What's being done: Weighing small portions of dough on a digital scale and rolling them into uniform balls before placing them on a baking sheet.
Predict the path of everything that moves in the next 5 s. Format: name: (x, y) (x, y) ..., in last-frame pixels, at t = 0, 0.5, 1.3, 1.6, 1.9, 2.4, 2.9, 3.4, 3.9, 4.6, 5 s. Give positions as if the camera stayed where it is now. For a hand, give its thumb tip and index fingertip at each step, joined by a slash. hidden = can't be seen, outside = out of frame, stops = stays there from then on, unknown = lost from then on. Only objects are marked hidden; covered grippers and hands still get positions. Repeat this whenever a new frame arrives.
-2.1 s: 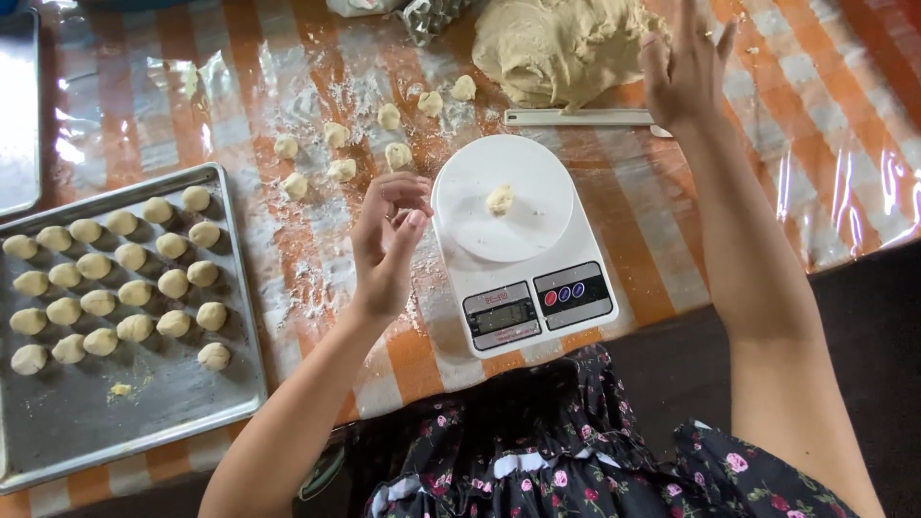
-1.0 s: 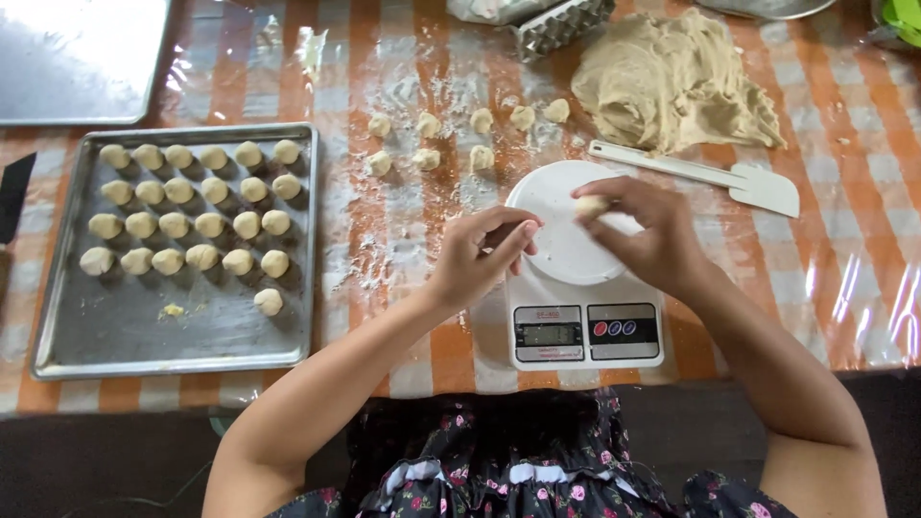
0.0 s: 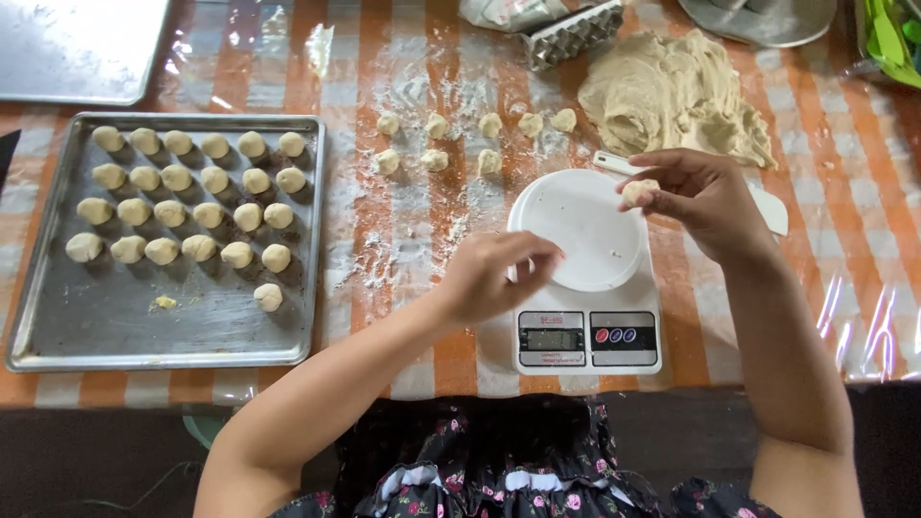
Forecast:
small dough piece: (638, 193) (594, 178) (537, 159) stops
left hand: (550, 261)/(557, 264) (564, 275)/(561, 231) (560, 272)/(561, 229) (563, 271)/(555, 230) (562, 269)/(554, 230) (558, 265)/(549, 232) (555, 262)/(548, 228) stops
right hand: (640, 199)/(630, 165) (540, 150)/(543, 136) (574, 127)/(564, 109) (761, 102)/(789, 103) (707, 151)/(750, 113) (783, 154)/(793, 144) (746, 169)/(742, 171) (828, 125)/(832, 111) (842, 152)/(853, 141) outside (809, 168)/(818, 141)

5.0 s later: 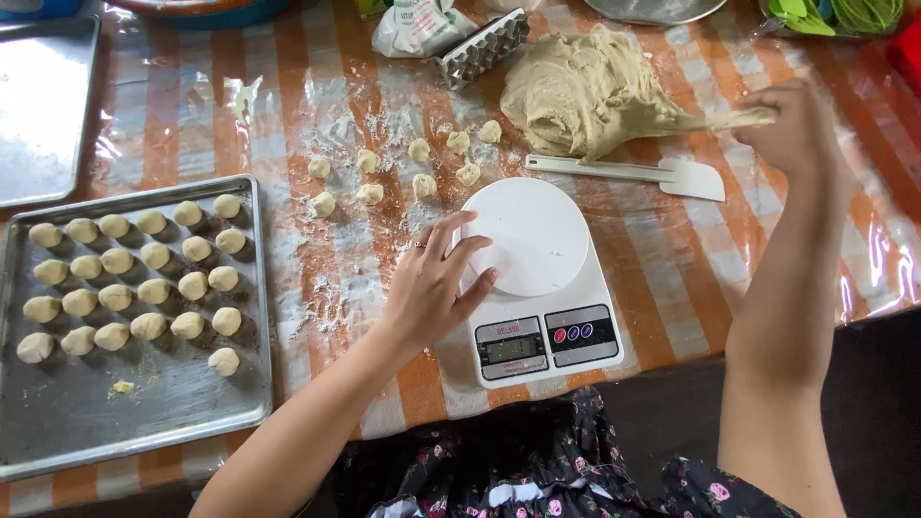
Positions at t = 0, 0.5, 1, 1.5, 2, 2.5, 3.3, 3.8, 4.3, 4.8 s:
left hand: (494, 271)/(484, 244) (494, 272)/(484, 244) (498, 271)/(487, 245) (495, 271)/(485, 244) (494, 267)/(484, 241) (485, 254)/(478, 226) (468, 247)/(472, 225) (492, 261)/(475, 258) (470, 248)/(473, 247) (492, 262)/(481, 263)
right hand: (735, 131)/(737, 104) (746, 113)/(751, 110) (804, 23)/(810, 23) (591, 83)/(583, 85) (628, 9)/outside unknown

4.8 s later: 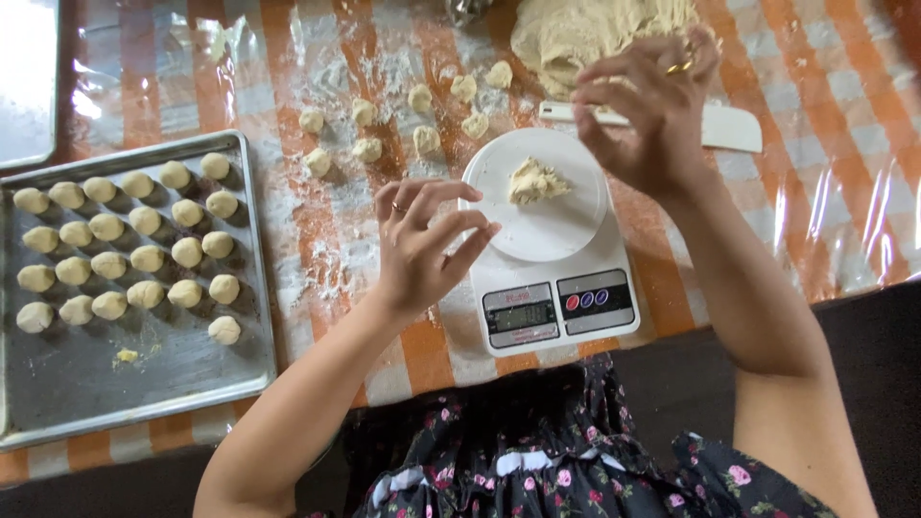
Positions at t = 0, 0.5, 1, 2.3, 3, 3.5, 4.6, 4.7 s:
small dough piece: (535, 181) (521, 186) (530, 183) (513, 222) (495, 230) (507, 220) (568, 137) (574, 139)
left hand: (494, 224)/(482, 225) (489, 225)/(484, 189) (509, 242)/(500, 198) (507, 254)/(502, 240) (494, 238)/(489, 210) (495, 236)/(491, 220) (429, 189)/(439, 163) (406, 190)/(426, 144)
right hand: (575, 101)/(578, 104) (524, 187)/(516, 178) (525, 184)/(522, 147) (553, 207)/(541, 189) (519, 233)/(508, 216) (515, 229)/(508, 210) (574, 143)/(583, 134) (584, 141)/(587, 131)

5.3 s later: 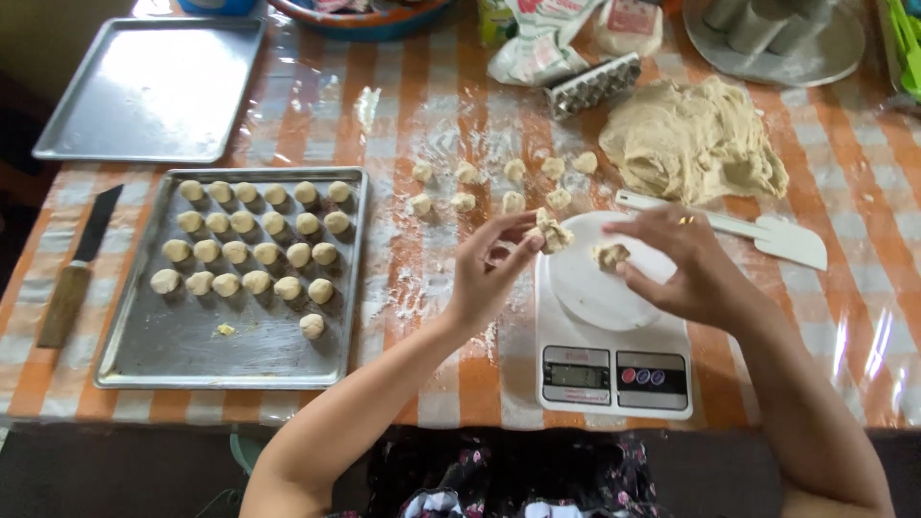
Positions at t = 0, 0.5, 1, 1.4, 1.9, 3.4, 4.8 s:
left hand: (541, 245)/(537, 219) (575, 296)/(555, 249) (543, 254)/(546, 235) (562, 282)/(564, 252) (562, 285)/(563, 272) (568, 323)/(596, 260) (558, 286)/(571, 269)
right hand: (616, 271)/(603, 235) (578, 294)/(569, 286) (651, 228)/(655, 200) (576, 286)/(571, 276) (636, 247)/(638, 249) (621, 270)/(629, 259) (626, 281)/(591, 248)

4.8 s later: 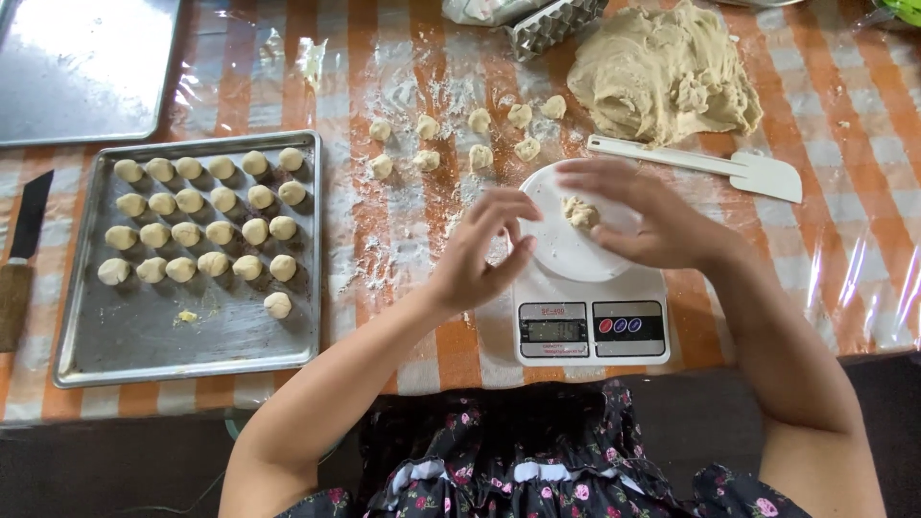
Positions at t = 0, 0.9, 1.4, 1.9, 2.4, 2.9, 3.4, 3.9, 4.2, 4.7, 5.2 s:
small dough piece: (580, 213) (623, 164) (611, 144) (558, 150) stops
small dough piece: hidden hidden hidden hidden hidden hidden hidden hidden hidden (720, 117) (599, 212)
left hand: (528, 241)/(540, 221) (550, 282)/(561, 272) (548, 280)/(559, 268) (544, 275)/(557, 272) (543, 273)/(558, 268) (549, 278)/(560, 267) (548, 277)/(558, 269) (548, 279)/(558, 272) (545, 277)/(555, 271) stops
right hand: (597, 229)/(559, 197) (639, 169)/(614, 148) (608, 167)/(610, 135) (569, 147)/(559, 137) (562, 153)/(557, 133) (663, 138)/(695, 95) (682, 114)/(677, 92) (707, 105)/(710, 68) (699, 120)/(698, 108) (714, 111)/(704, 107) (615, 213)/(598, 191)

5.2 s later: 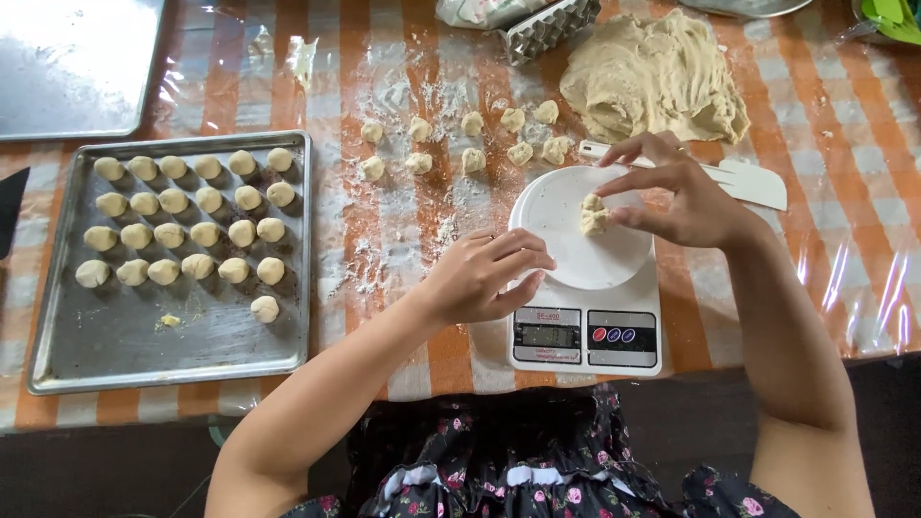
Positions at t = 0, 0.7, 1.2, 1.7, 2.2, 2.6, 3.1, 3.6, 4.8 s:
small dough piece: (593, 216) (594, 213) (594, 213) (593, 215) (562, 249) (557, 233) (574, 247) (632, 180) (581, 219)
left hand: (540, 273)/(547, 271) (536, 261)/(525, 266) (531, 252)/(543, 240) (524, 245)/(524, 249) (540, 258)/(554, 246) (544, 267)/(544, 242) (539, 259)/(550, 254) (534, 247)/(539, 213) (492, 212)/(500, 193)
right hand: (609, 217)/(592, 195) (610, 189)/(600, 170) (608, 194)/(604, 175) (601, 242)/(583, 201) (553, 268)/(547, 244) (560, 247)/(548, 216) (551, 264)/(549, 247) (629, 203)/(617, 168) (793, 95)/(808, 78)

